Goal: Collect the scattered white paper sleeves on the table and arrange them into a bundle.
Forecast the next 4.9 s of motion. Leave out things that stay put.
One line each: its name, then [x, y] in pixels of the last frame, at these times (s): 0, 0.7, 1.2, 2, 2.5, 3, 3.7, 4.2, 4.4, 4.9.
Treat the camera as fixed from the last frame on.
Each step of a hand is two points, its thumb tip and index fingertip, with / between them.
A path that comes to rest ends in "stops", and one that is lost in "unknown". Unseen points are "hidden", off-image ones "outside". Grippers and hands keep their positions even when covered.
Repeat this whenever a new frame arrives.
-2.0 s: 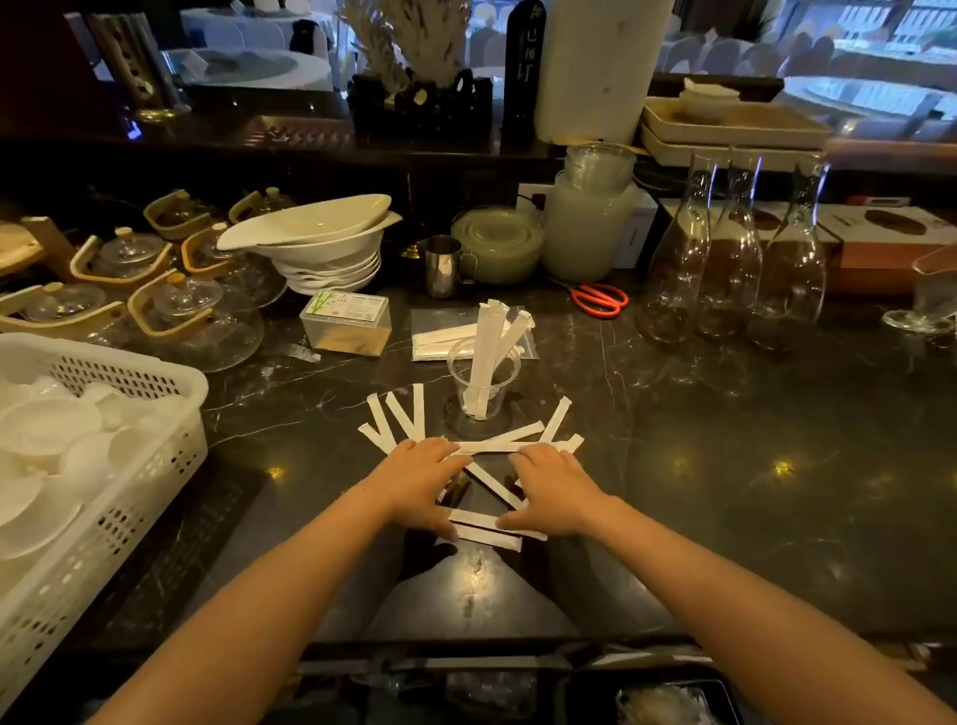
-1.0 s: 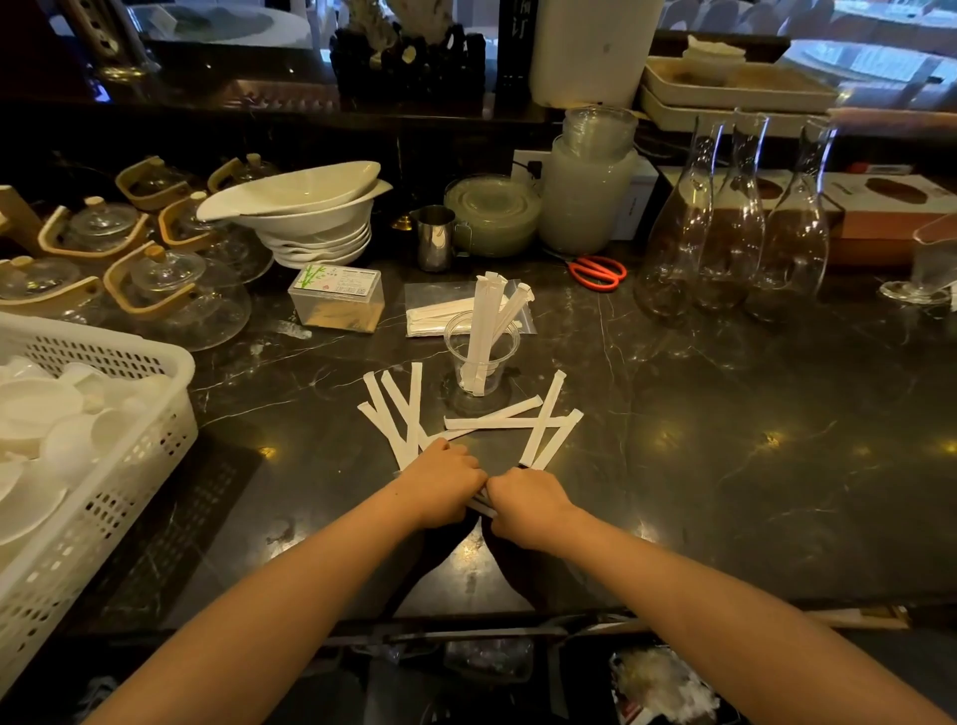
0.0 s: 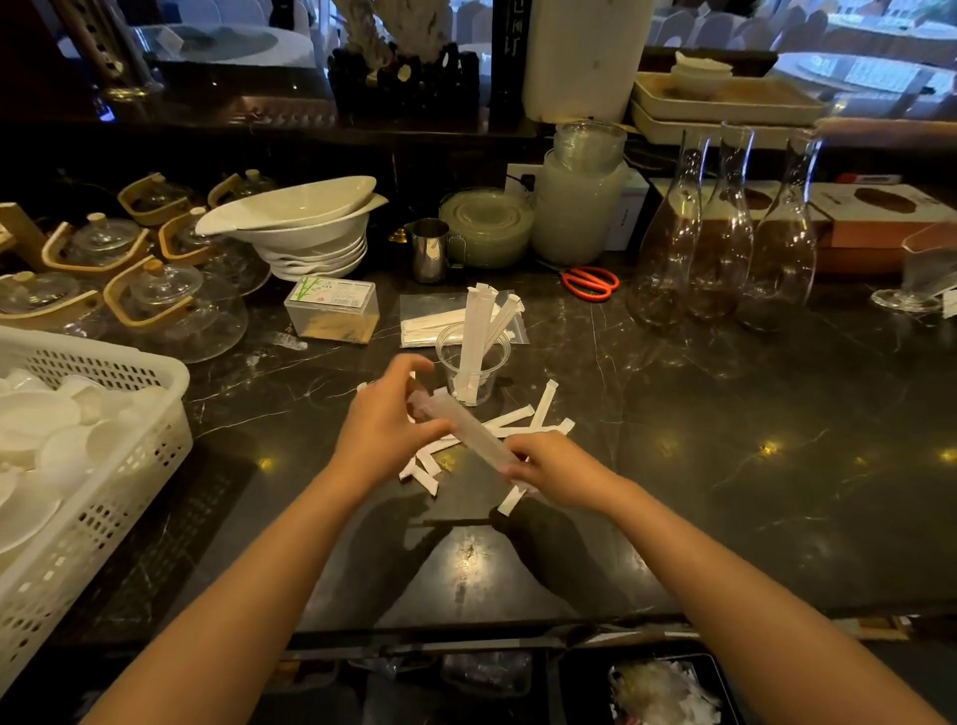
bundle of white paper sleeves: [470, 431] [455, 450] [438, 459] [432, 459] [429, 460] [415, 458] [397, 443] [368, 421] [354, 399] [352, 402]
small bunch of white paper sleeves: [531, 423] [531, 423] [521, 454] [500, 458] [507, 465] [515, 493] [503, 483] [444, 399] [390, 388] hidden
left hand: [457, 418]/[441, 370] [471, 432]/[495, 445] [455, 437]/[477, 448] [453, 443]/[469, 452] [448, 446]/[465, 455] [434, 439]/[450, 448] [414, 422]/[432, 427] [383, 395]/[404, 395] [368, 376]/[395, 375] [344, 378]/[375, 385]
right hand: [498, 468]/[500, 474] [472, 492]/[473, 496] [559, 470]/[496, 408] [530, 459]/[510, 434] [541, 453]/[527, 444] [556, 472]/[538, 468] [521, 471]/[513, 475] [435, 422]/[433, 413] [383, 406]/[383, 395] [339, 405]/[340, 398]

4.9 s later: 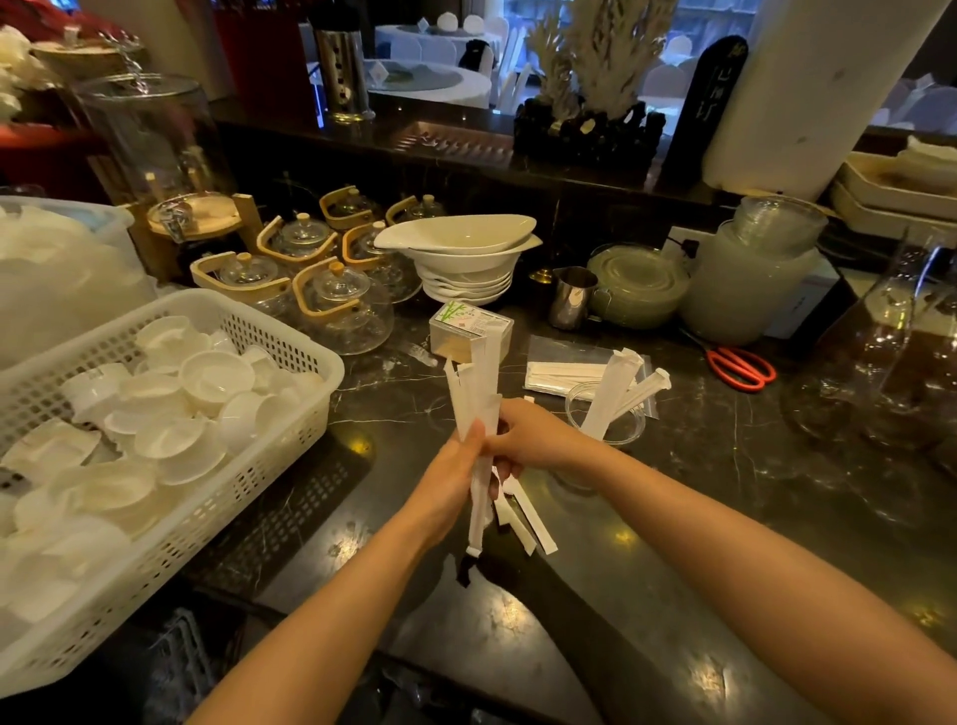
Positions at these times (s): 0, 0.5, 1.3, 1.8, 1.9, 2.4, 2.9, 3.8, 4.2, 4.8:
bundle of white paper sleeves: [480, 441] [460, 447] [427, 457] [428, 456] [429, 456] [462, 446] [531, 436] [562, 452] [563, 449] [580, 482]
small bunch of white paper sleeves: [519, 511] [519, 511] [503, 482] [519, 473] [522, 474] [513, 446] hidden hidden hidden hidden
left hand: [483, 418]/[506, 429] [485, 455]/[490, 459] [454, 447]/[449, 471] [457, 450]/[451, 470] [459, 449]/[451, 471] [509, 453]/[502, 454] [562, 464]/[562, 436] [585, 470]/[586, 455] [593, 473]/[592, 462] [588, 503]/[588, 466]
right hand: [467, 440]/[468, 431] [466, 451]/[463, 438] [470, 477]/[507, 433] [508, 462]/[510, 454] [509, 464]/[512, 457] [503, 438]/[503, 437] [539, 437]/[525, 434] [569, 499]/[551, 488] [573, 526]/[558, 489] [552, 479]/[557, 455]

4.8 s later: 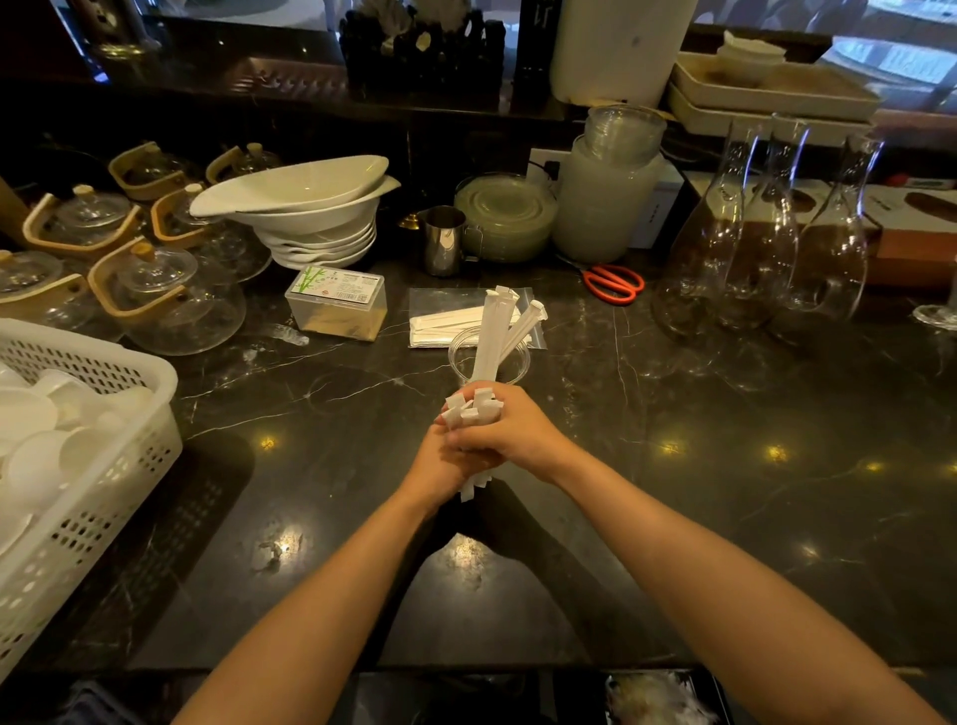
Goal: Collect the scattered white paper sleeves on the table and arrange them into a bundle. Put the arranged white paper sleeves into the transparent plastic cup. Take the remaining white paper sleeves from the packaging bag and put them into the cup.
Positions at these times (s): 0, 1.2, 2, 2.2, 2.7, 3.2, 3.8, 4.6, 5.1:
bundle of white paper sleeves: [474, 433] [492, 347] [504, 329] [499, 340] [494, 340] [495, 336] [491, 330] [491, 319] [491, 319]
left hand: [488, 451]/[482, 414] [493, 357]/[501, 337] [500, 328]/[499, 320] [489, 325]/[492, 334] [496, 327]/[495, 295] [479, 304]/[480, 287] [476, 294]/[466, 267] [441, 315]/[393, 302] [436, 330]/[432, 325]
right hand: [442, 440]/[441, 414] [466, 315]/[454, 315] [479, 298]/[469, 289] [482, 305]/[475, 294] [497, 316]/[491, 291] [509, 308]/[502, 298] [495, 301]/[493, 279] [511, 303]/[544, 299] [515, 330]/[527, 331]

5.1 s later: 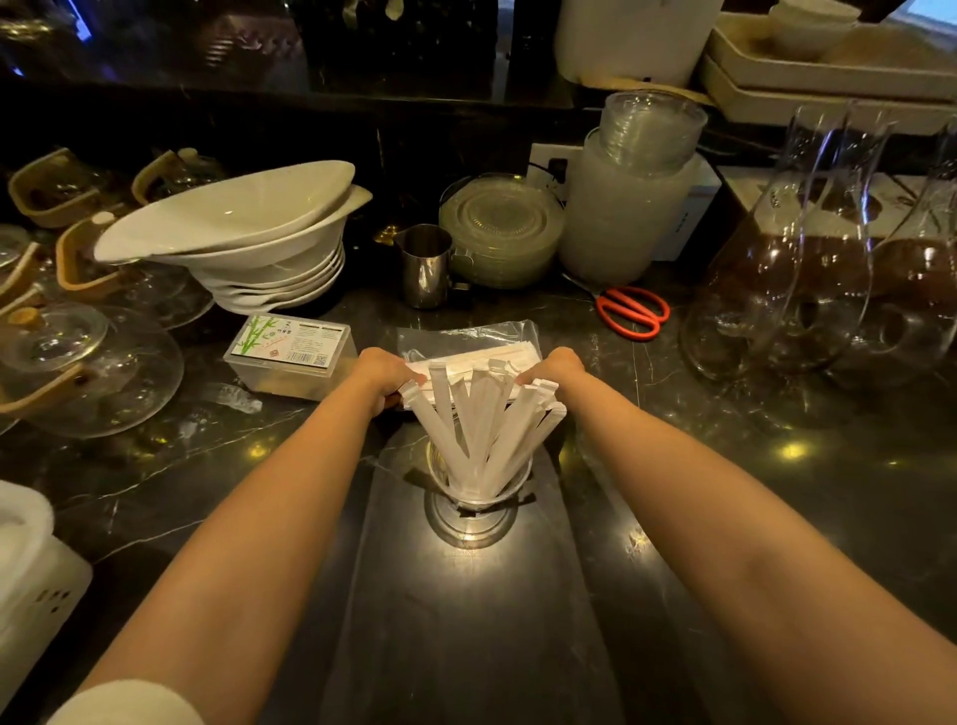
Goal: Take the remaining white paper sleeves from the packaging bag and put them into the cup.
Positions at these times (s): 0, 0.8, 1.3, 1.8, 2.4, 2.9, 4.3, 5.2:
clear plastic zip bag: [468, 357] [500, 240] [497, 578] outside outside outside outside outside
left hand: [418, 388]/[413, 377] [392, 266]/[397, 270] [438, 565]/[442, 566] [417, 567]/[412, 578] [503, 521]/[516, 560] [460, 541]/[481, 581] [436, 538]/[433, 571] [302, 540]/[300, 609]
right hand: [514, 382]/[528, 382] [572, 234]/[589, 193] [530, 423]/[537, 407] [506, 511]/[519, 523] [467, 586]/[492, 590] [454, 601]/[477, 600] [409, 554]/[429, 587] [508, 509]/[504, 520]

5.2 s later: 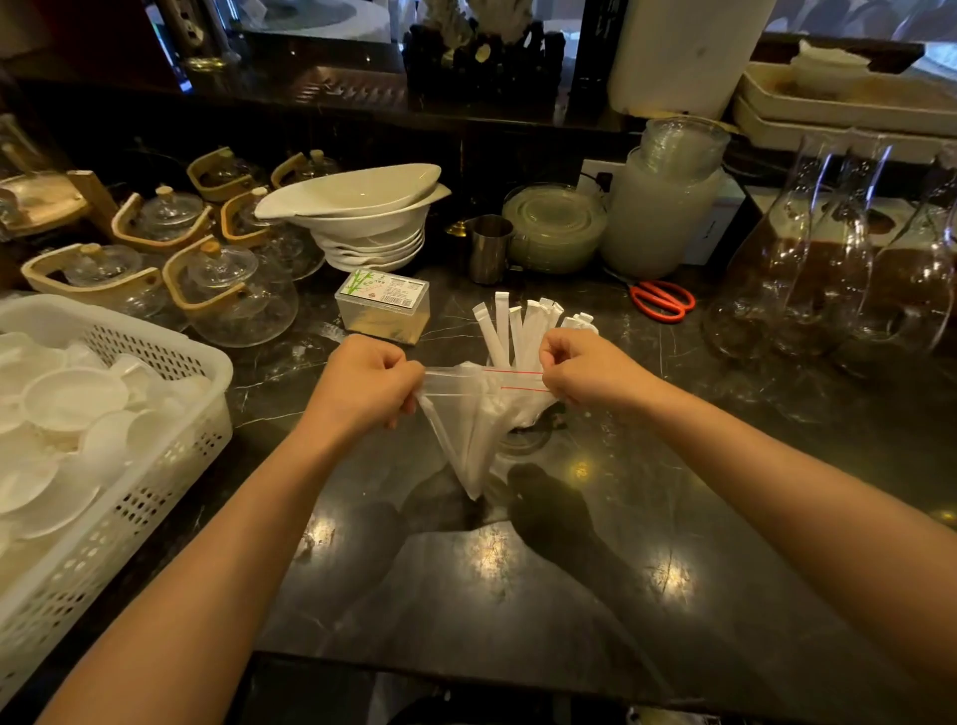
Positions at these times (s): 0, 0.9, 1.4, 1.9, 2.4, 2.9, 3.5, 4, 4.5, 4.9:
clear plastic zip bag: [478, 419] [451, 295] [478, 256] [528, 230] [539, 247] [547, 223] [539, 146] [524, 230] [474, 460] [455, 473]
pair of white paper sleeves: hidden hidden hidden [543, 385] [572, 494] [572, 494] [572, 494] [572, 494] [572, 496] [586, 500]
left hand: [412, 373]/[412, 405] [427, 345]/[471, 400] [458, 247]/[466, 243] [529, 234]/[516, 198] [543, 248]/[535, 210] [527, 233]/[545, 215] [497, 141]/[530, 143] [474, 226]/[493, 252] [429, 435]/[447, 459] [412, 446]/[430, 469]
right hand: [551, 383]/[550, 376] [499, 213]/[462, 217] [550, 250]/[521, 213] [536, 250]/[557, 197] [534, 266]/[546, 224] [540, 253]/[570, 211] [612, 162]/[612, 181] [604, 246]/[609, 271] [561, 469]/[594, 485] [569, 495]/[582, 483]

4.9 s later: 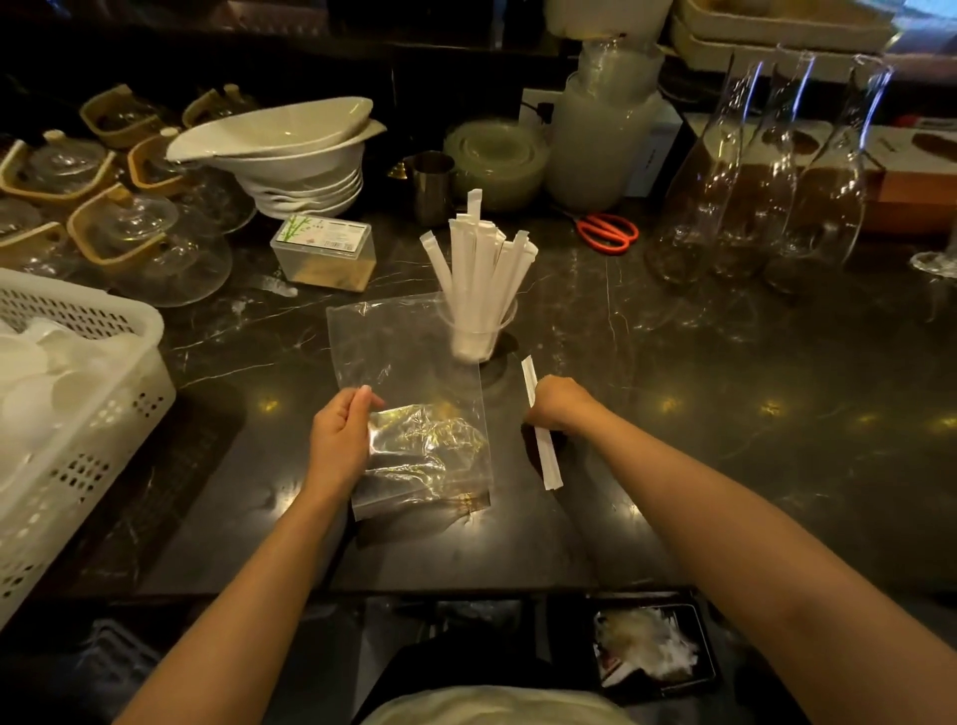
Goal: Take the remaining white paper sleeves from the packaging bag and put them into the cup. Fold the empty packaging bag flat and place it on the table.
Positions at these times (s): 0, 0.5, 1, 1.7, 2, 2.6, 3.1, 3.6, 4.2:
clear plastic zip bag: [411, 407] [371, 356] [359, 322] [547, 184] [598, 138] [551, 99] [492, 229] [476, 292] [481, 274]
pair of white paper sleeves: [541, 423] [521, 250] [483, 285] hidden hidden hidden hidden hidden hidden
left hand: [365, 384]/[385, 405] [322, 345]/[348, 366] [304, 311]/[335, 333] [481, 158]/[468, 127] outside/[527, 13] [508, 52]/[511, 41] [431, 203]/[437, 206] [421, 293]/[419, 267] [446, 307]/[443, 276]
right hand: [526, 421]/[538, 410] [514, 251]/[515, 266] [480, 308]/[486, 314] [576, 189]/[570, 158] [606, 94]/[612, 124] [543, 70]/[560, 62] [534, 204]/[543, 194] [521, 258]/[522, 241] [506, 301]/[518, 264]

